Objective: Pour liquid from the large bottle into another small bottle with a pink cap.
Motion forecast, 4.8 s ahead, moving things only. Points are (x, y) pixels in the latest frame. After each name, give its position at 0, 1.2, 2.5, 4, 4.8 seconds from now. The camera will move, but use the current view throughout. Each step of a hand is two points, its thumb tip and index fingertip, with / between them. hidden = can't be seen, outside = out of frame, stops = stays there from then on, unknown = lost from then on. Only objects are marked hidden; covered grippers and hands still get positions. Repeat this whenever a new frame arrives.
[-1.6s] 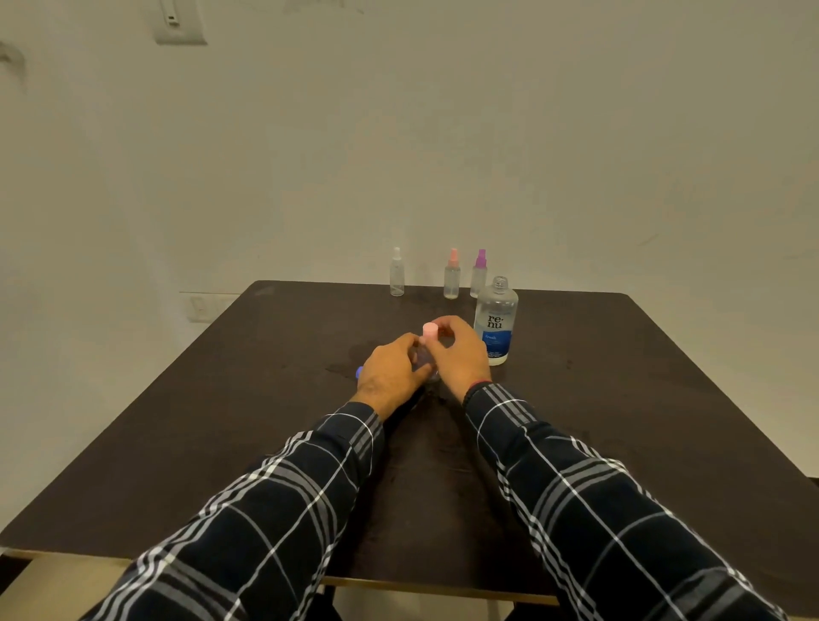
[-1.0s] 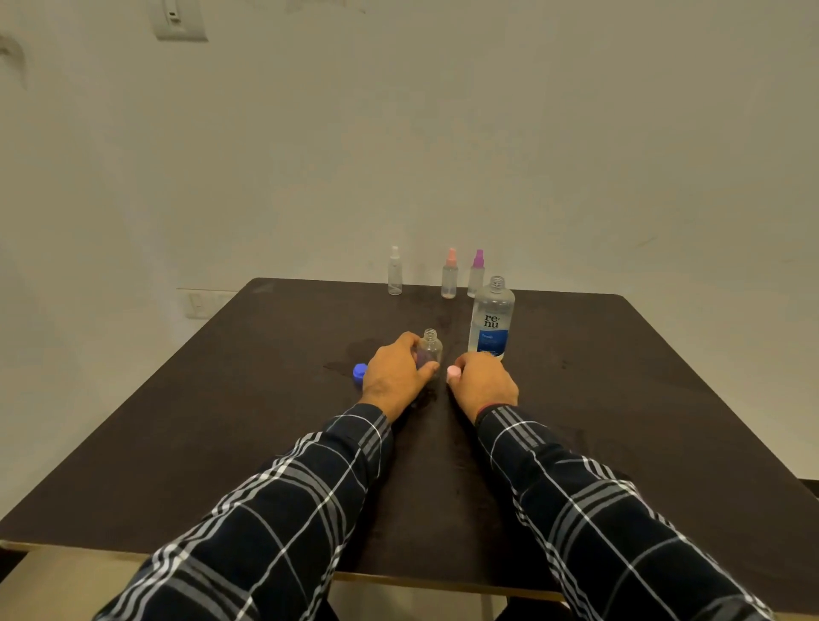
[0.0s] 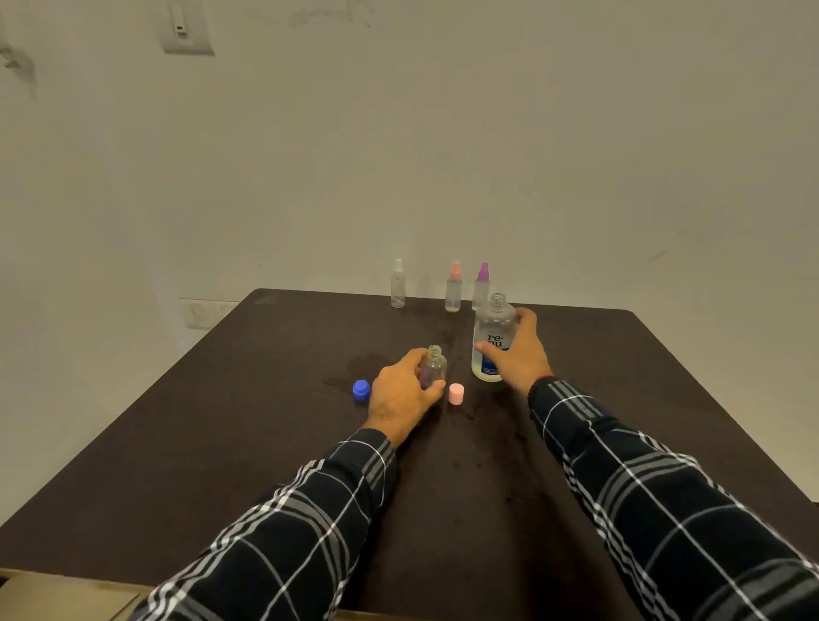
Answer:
large clear bottle with blue label: (494, 339) (478, 349) (479, 341) stops
right hand: (480, 345)/(509, 313) (474, 371)/(476, 324) (484, 356)/(467, 312) stops

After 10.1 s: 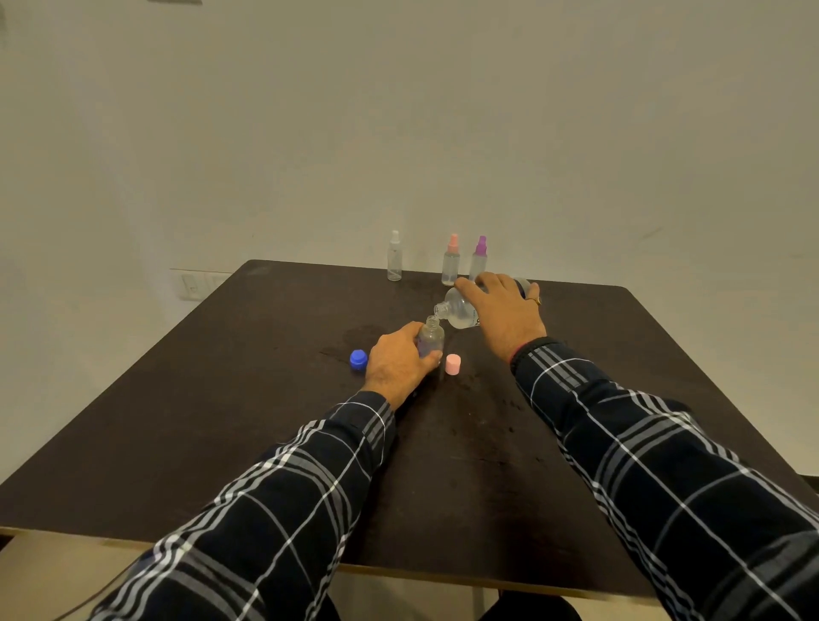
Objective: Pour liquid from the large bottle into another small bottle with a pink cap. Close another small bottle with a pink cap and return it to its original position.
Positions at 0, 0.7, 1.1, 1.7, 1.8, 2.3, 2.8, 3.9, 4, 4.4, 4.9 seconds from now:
pink screw cap: (453, 364) (453, 364) (453, 364) (453, 364) (453, 364) (453, 364) (453, 364) (433, 315) stops
large clear bottle with blue label: (476, 306) (477, 306) (476, 306) (476, 306) (477, 305) (475, 316) (493, 318) stops
right hand: (481, 322)/(460, 281) (483, 323)/(460, 281) (482, 322)/(460, 281) (483, 322)/(460, 280) (483, 322)/(460, 280) (476, 337)/(465, 290) (479, 325)/(505, 295) (435, 317)/(434, 308) (433, 315)/(435, 310) (423, 314)/(438, 294) (416, 324)/(442, 311)

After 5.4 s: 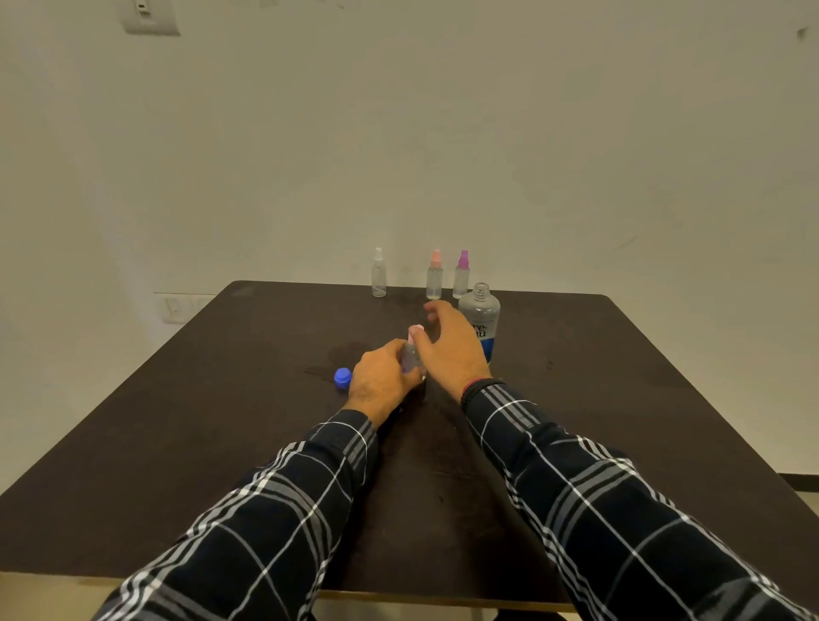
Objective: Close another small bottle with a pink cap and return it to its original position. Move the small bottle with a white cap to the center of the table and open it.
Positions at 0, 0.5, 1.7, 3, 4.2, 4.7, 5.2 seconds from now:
small clear bottle with purple label: (412, 359) (413, 360) (416, 325) (414, 279) stops
pink screw cap: (416, 333) (416, 334) (417, 303) (414, 261) stops
large clear bottle with blue label: (480, 328) (480, 328) (472, 322) (470, 314) (473, 331) (474, 334) (468, 328)
left hand: (427, 367)/(413, 354) (424, 369)/(409, 349) (426, 336)/(412, 315) (411, 281)/(406, 275) (353, 336)/(345, 327) (349, 305)/(355, 297) (379, 277)/(366, 259)
right hand: (415, 327)/(420, 313) (415, 335)/(413, 327) (451, 333)/(482, 309) (451, 333)/(479, 308) (451, 358)/(482, 334) (453, 362)/(484, 331) (448, 355)/(478, 327)

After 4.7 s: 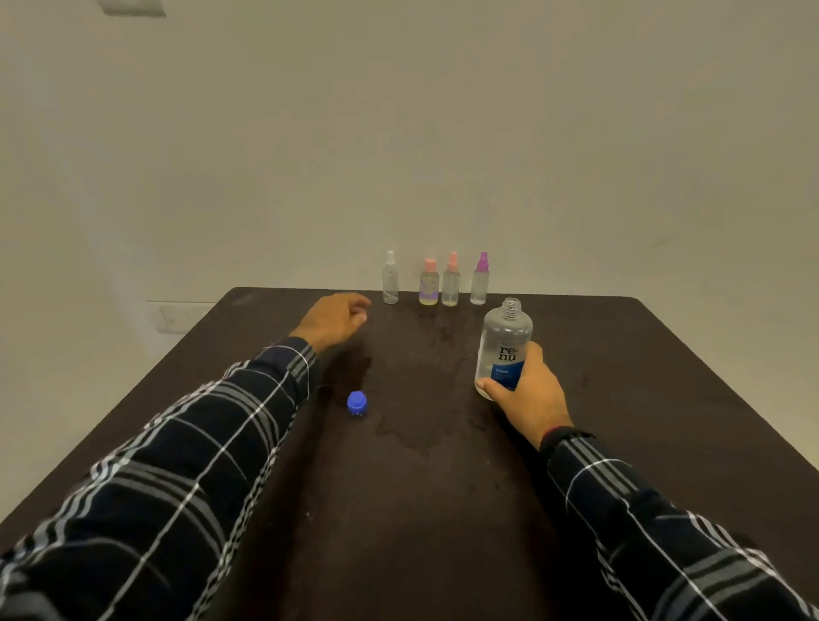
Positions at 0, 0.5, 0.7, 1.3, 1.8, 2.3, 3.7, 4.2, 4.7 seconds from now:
slim clear spray bottle: (390, 284) (390, 284) (389, 285) (388, 301) (436, 384) (438, 410) (440, 410) stops
white spray cap with tube: (390, 257) (390, 257) (389, 258) (385, 272) (440, 351) (442, 377) (442, 375) (441, 371) (443, 368)
left hand: (360, 317)/(366, 306) (391, 282)/(375, 263) (393, 286)/(376, 268) (393, 297)/(382, 290) (444, 387)/(432, 365) (447, 409)/(435, 399) (443, 409)/(435, 400) (447, 407)/(436, 398) (451, 407)/(438, 397)
right hand: (481, 383)/(514, 347) (474, 374)/(506, 341) (473, 376)/(503, 342) (473, 377)/(505, 346) (495, 393)/(525, 369) (431, 386)/(448, 379) (428, 385)/(447, 373) (432, 382)/(442, 373) (441, 377)/(446, 361)

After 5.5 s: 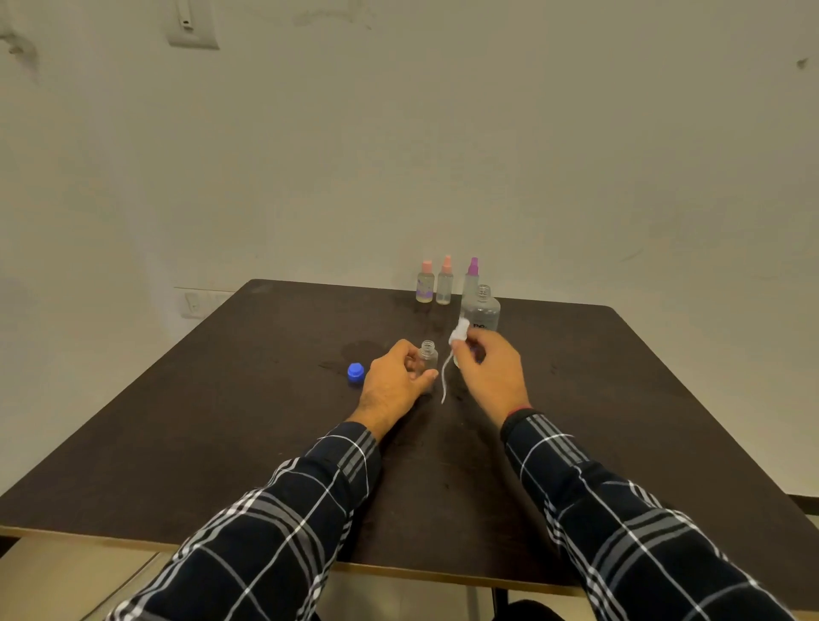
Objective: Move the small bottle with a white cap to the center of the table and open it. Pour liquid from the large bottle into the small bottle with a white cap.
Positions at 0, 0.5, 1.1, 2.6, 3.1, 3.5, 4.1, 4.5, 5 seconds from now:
white spray cap with tube: (459, 332) (440, 376) stops
right hand: (458, 339)/(457, 341) (480, 338)/(485, 341) (460, 339)/(489, 308) (479, 355)/(458, 312) (484, 351)/(456, 309) (485, 348)/(455, 307) (490, 344)/(454, 305) stops

